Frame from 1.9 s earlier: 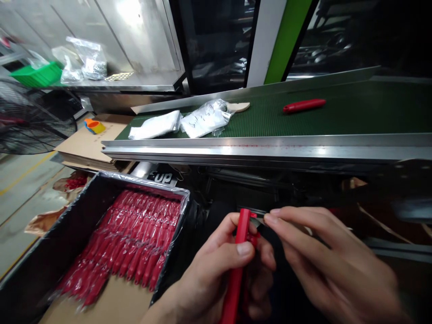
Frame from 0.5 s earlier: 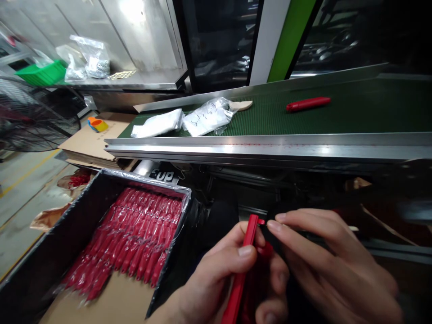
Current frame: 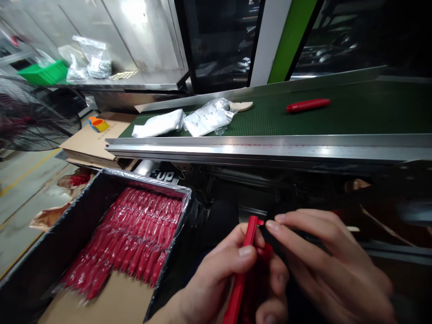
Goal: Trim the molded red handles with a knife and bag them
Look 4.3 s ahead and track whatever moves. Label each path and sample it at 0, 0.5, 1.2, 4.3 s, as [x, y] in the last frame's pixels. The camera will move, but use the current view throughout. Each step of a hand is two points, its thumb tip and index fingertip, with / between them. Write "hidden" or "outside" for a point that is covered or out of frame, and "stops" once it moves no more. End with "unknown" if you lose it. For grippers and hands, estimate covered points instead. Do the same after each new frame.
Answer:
red molded handle: [243, 270] [238, 271] [240, 270] [277, 121]
red molded handle: [308, 105] [308, 105] [308, 105] [280, 218]
slim trimming knife: [300, 232] [319, 224] [296, 227] [353, 203]
left hand: [251, 242]/[268, 244] [240, 235]/[266, 273] [242, 234]/[262, 239] [258, 203]/[268, 206]
right hand: [292, 245]/[271, 233] [304, 232]/[296, 216] [281, 240]/[265, 224] [336, 226]/[309, 203]

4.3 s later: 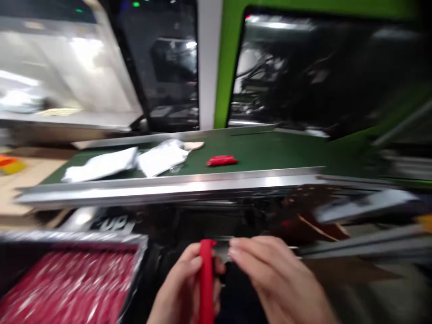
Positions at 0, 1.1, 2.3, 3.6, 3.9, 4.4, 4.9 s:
red molded handle: [207, 281] [192, 320] [169, 300] outside outside outside outside
slim trimming knife: [257, 248] [238, 261] [238, 301] [238, 274] [238, 276] [239, 267] [240, 268]
left hand: [198, 260]/[208, 260] [195, 281]/[208, 284] [180, 251]/[188, 254] [195, 303]/[204, 291] [196, 304]/[206, 290] outside [188, 299]/[219, 297]
right hand: [251, 271]/[230, 255] [239, 278]/[215, 269] [240, 312]/[213, 305] [238, 291]/[215, 278] [239, 294]/[214, 280] [238, 281]/[217, 265] [239, 290]/[216, 283]

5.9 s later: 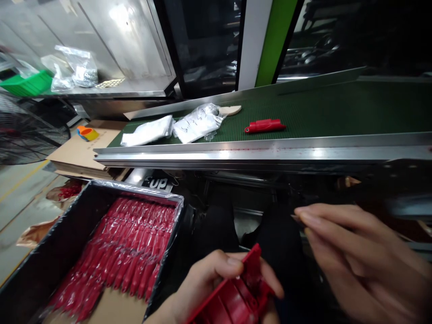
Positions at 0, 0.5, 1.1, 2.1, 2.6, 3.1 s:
red molded handle: [229, 299] [228, 294] [218, 221] [218, 221] [206, 215] [192, 217]
slim trimming knife: [327, 229] [303, 254] [270, 262] [263, 262] [274, 234] [321, 127]
left hand: [232, 261]/[273, 297] [231, 253]/[243, 266] [208, 190]/[223, 181] [207, 190]/[224, 180] [195, 186]/[211, 177] [184, 195]/[192, 186]
right hand: [309, 244]/[298, 224] [265, 246]/[260, 254] [263, 280]/[237, 267] [256, 273]/[229, 265] [267, 248]/[250, 236] [301, 135]/[292, 133]

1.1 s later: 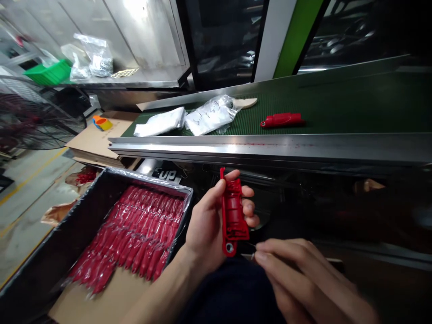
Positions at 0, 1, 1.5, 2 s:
red molded handle: [234, 212] [234, 212] [221, 206] [204, 207]
slim trimming knife: [290, 258] [282, 257] [296, 230] [354, 120]
left hand: [224, 181]/[241, 173] [223, 181]/[242, 171] [211, 176]/[227, 168] [197, 185]/[204, 177]
right hand: [280, 275]/[255, 260] [273, 267]/[245, 257] [285, 244]/[270, 230] [328, 129]/[317, 127]

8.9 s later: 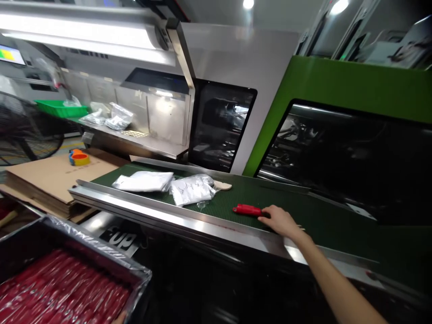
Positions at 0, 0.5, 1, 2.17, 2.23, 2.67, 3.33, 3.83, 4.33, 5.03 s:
red molded handle: [249, 211] [221, 239] [197, 281] hidden hidden hidden [169, 322] [239, 309] outside outside
small clear plastic bag: hidden hidden hidden hidden hidden [202, 198] [191, 279] [203, 305] [209, 299] [197, 308]
right hand: [261, 214]/[265, 212] [251, 251]/[241, 243] [225, 292]/[221, 287] [196, 195]/[200, 196] [195, 197]/[199, 197] [200, 188]/[204, 191] [197, 293]/[195, 295] outside outside outside

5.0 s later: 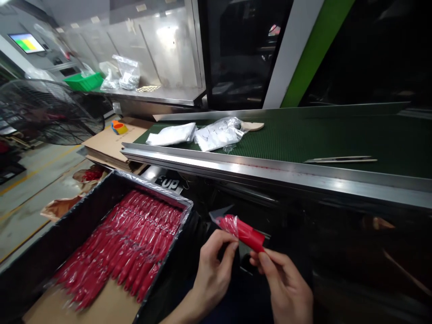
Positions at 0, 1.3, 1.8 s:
red molded handle: [242, 232] [243, 253] [224, 281]
small clear plastic bag: [225, 221] [235, 255] [224, 280]
left hand: [234, 241]/[238, 245] [244, 278]/[241, 234] [247, 277]/[248, 238]
right hand: [262, 259]/[258, 253] [267, 244]/[263, 248] [231, 265]/[234, 280]

